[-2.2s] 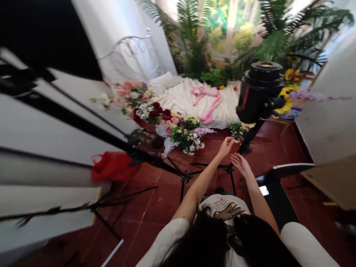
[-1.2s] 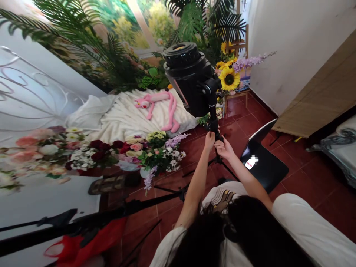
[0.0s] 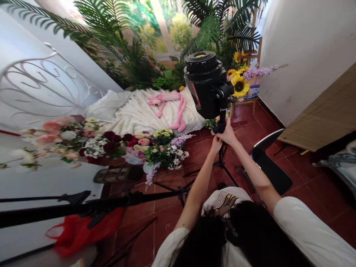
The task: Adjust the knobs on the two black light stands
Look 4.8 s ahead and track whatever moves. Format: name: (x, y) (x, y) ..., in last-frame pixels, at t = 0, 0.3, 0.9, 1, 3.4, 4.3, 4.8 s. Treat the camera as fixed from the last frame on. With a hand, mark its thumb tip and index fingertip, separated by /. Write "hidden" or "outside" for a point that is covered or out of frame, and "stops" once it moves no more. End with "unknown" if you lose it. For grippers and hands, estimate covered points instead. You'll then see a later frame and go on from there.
black light stand with cylindrical LED lamp: (222, 117) (224, 111) (225, 91) (225, 91) (223, 97) (218, 132) (218, 132)
left hand: (225, 133)/(224, 134) (224, 133)/(223, 132) (221, 128)/(224, 133) (220, 128)/(224, 134) (220, 128)/(224, 134) (198, 160)/(200, 164) (134, 198)/(138, 203)
right hand: (214, 131)/(221, 119) (214, 120)/(219, 116) (209, 104)/(216, 97) (209, 105)/(216, 97) (219, 139)/(230, 147) (223, 151)/(228, 157) (211, 159)/(218, 162)

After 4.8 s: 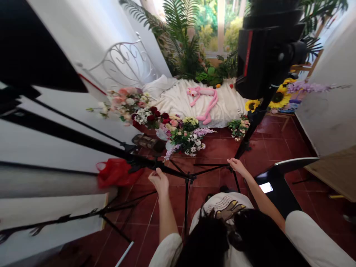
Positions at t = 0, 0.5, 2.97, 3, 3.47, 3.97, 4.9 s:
black light stand with dome reflector: (100, 148) (100, 148) (105, 146) (104, 146) (97, 141) (85, 137) (102, 134)
left hand: (156, 166)/(157, 171) (148, 164)/(153, 156) (155, 158)/(149, 155) (156, 158)/(149, 155) (152, 159)/(149, 154) (151, 159)/(149, 154) (151, 160)/(153, 156)
right hand: (227, 159)/(232, 165) (200, 159)/(209, 160) (150, 170)/(142, 159) (148, 172)/(140, 160) (131, 163)/(132, 154) (130, 163)/(127, 151) (161, 158)/(150, 155)

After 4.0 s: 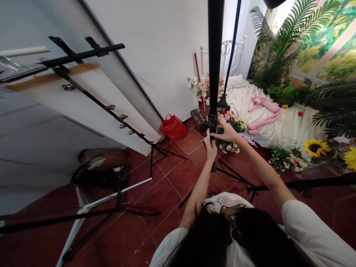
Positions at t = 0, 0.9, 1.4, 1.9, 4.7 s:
black light stand with cylindrical LED lamp: (325, 182) (325, 182) (325, 182) (325, 182) outside
black light stand with dome reflector: (213, 104) (212, 105) (213, 108) (213, 109) (212, 132)
left hand: (214, 138)/(212, 133) (213, 138)/(212, 136) (212, 139)/(214, 137) (213, 137)/(213, 136) (314, 178)/(307, 183)
right hand: (209, 134)/(210, 124) (218, 142)/(213, 135) (219, 139)/(212, 136) (214, 137)/(215, 136) (299, 190)/(307, 198)

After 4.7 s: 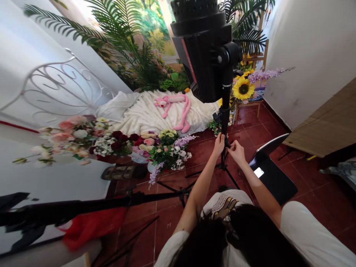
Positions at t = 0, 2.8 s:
black light stand with cylindrical LED lamp: (226, 104) (225, 122)
right hand: (225, 148)/(232, 147) (227, 139)/(228, 144)

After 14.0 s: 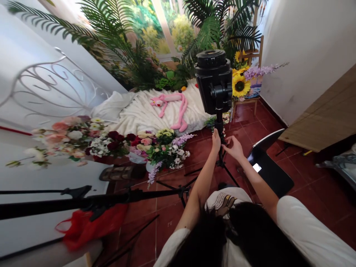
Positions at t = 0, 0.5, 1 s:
right hand: (223, 144)/(227, 140) (207, 125)/(218, 116) (209, 125)/(216, 120)

